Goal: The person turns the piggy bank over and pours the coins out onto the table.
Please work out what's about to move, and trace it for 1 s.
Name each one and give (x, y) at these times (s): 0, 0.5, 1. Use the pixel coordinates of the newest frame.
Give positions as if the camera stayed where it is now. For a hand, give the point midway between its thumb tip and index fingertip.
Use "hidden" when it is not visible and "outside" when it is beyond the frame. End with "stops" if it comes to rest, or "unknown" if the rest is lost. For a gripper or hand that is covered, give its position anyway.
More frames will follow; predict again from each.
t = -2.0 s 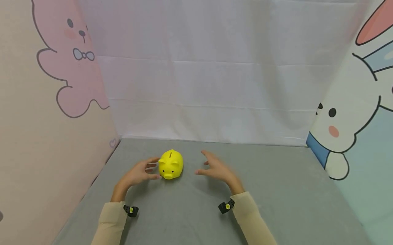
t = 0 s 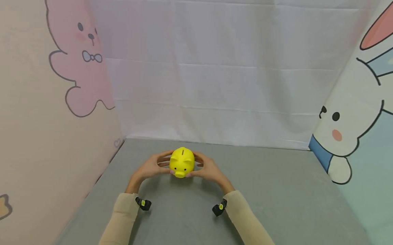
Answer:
yellow piggy bank: (182, 162) (195, 162) (207, 164)
left hand: (174, 161) (187, 161) (198, 163)
right hand: (187, 163) (200, 163) (212, 164)

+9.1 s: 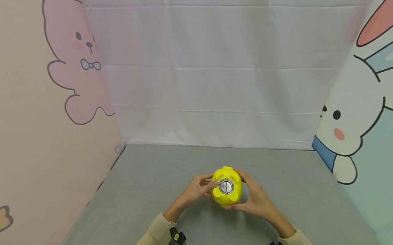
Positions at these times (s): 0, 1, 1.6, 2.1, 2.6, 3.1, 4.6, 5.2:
yellow piggy bank: (227, 186) (227, 189) (224, 191) (224, 189) (224, 190) (225, 192) (229, 196) (228, 193)
left hand: (219, 178) (220, 184) (222, 187) (221, 185) (222, 188) (224, 190) (231, 193) (230, 189)

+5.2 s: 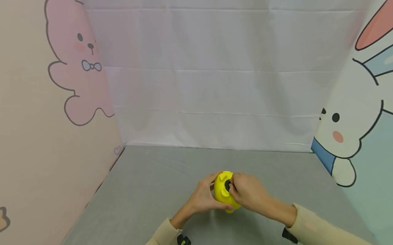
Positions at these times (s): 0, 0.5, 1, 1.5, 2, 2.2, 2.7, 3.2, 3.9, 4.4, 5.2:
yellow piggy bank: (227, 192) (227, 193) (227, 198) (226, 198) (227, 199) (228, 200) (226, 199) (225, 198) stops
black round piggy bank plug: (229, 185) (230, 187) (230, 194) (230, 196) (232, 197) (232, 198) (241, 190) (249, 186) (265, 179) (282, 177) (286, 180)
left hand: (229, 188) (229, 190) (229, 194) (228, 196) (229, 197) (230, 198) (226, 197) (225, 197) stops
right hand: (232, 188) (230, 190) (231, 195) (232, 197) (234, 195) (235, 195) (242, 191) (251, 186) (267, 180) (285, 179) (290, 183)

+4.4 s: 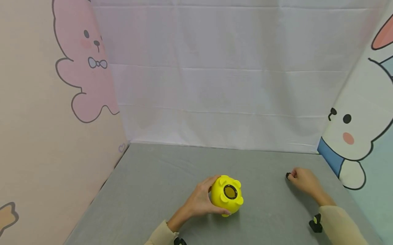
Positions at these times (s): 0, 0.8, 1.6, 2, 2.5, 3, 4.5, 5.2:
black round piggy bank plug: (289, 176) (293, 179) stops
left hand: (226, 193) (226, 193) (227, 193) (228, 194) (228, 194) (227, 193) (224, 188) (222, 185)
right hand: (291, 179) (296, 183) (293, 178) (281, 177) (263, 181) (240, 190) (234, 196) (234, 194)

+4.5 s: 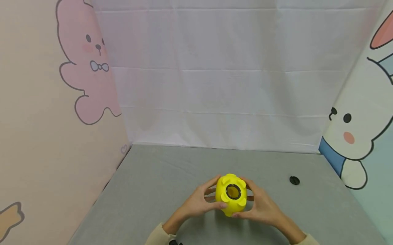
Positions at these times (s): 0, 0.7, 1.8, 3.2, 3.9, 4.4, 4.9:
right hand: (233, 196) (233, 193) (235, 194) (238, 187) (233, 186) stops

